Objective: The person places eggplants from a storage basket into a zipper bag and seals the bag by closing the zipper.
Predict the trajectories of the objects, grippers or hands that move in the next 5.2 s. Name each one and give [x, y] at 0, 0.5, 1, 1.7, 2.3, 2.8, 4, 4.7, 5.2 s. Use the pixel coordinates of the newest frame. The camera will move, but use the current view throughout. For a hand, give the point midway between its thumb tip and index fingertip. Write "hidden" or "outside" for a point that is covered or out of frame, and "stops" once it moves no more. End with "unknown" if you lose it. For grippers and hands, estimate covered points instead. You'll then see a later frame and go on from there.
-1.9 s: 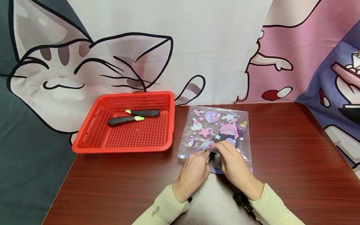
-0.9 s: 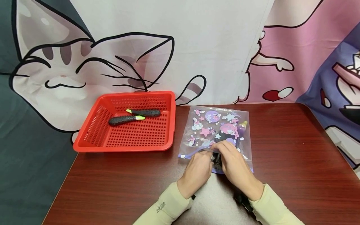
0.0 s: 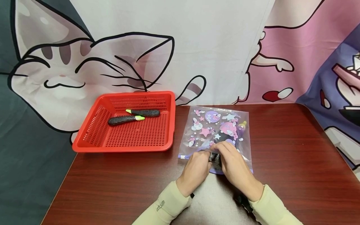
left hand: [210, 161] [207, 164] [205, 161] [191, 149] [166, 132] [157, 123] [137, 110] [128, 108] [124, 109]

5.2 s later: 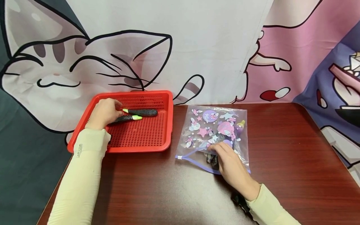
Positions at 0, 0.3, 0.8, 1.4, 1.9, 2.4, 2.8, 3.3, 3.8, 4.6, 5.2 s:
dark eggplant with green stem: [123, 119] [123, 119] [123, 119] [122, 119] [123, 120] [122, 122] [122, 119] [122, 117] [125, 113] [130, 114] [141, 126]
left hand: [121, 109] [119, 111] [115, 114] [111, 120] [110, 124] [109, 127] [108, 126] [109, 125] [112, 123] [120, 126] [129, 137]

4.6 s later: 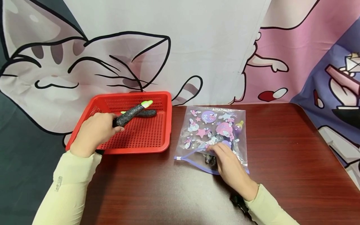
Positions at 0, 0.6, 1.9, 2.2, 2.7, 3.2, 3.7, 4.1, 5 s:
dark eggplant with green stem: [129, 115] [140, 127] [170, 158] [174, 163] [179, 170] [184, 169] [189, 167] [193, 164] [200, 156]
left hand: [119, 127] [128, 138] [157, 169] [161, 174] [167, 183] [173, 184] [182, 181] [186, 181] [196, 174]

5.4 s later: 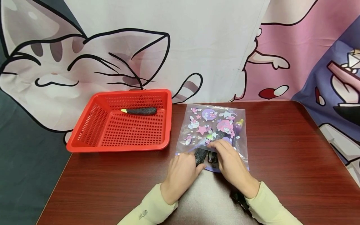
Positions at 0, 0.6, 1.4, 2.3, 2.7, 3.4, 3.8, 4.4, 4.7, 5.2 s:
dark eggplant with green stem: [202, 151] [205, 149] [209, 146] [211, 140] stops
left hand: [199, 165] [202, 161] [206, 156] [204, 152] [204, 153] [203, 155] [203, 158] [199, 149] [194, 141] [179, 121]

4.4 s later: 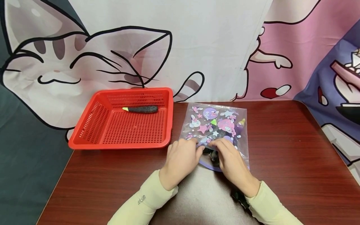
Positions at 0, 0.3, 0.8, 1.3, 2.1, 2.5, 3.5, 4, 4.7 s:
left hand: [200, 148] [195, 140] [180, 119] [164, 101] [151, 102] [151, 106] [151, 114] stops

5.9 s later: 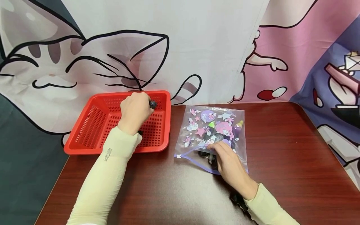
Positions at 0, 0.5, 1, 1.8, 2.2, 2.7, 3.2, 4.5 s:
dark eggplant with green stem: [151, 106] [149, 106] [149, 112] [164, 130] [174, 137] [183, 150] [191, 161] [192, 164]
left hand: [149, 108] [147, 108] [147, 113] [161, 134] [168, 148] [176, 163] [183, 174] [189, 174]

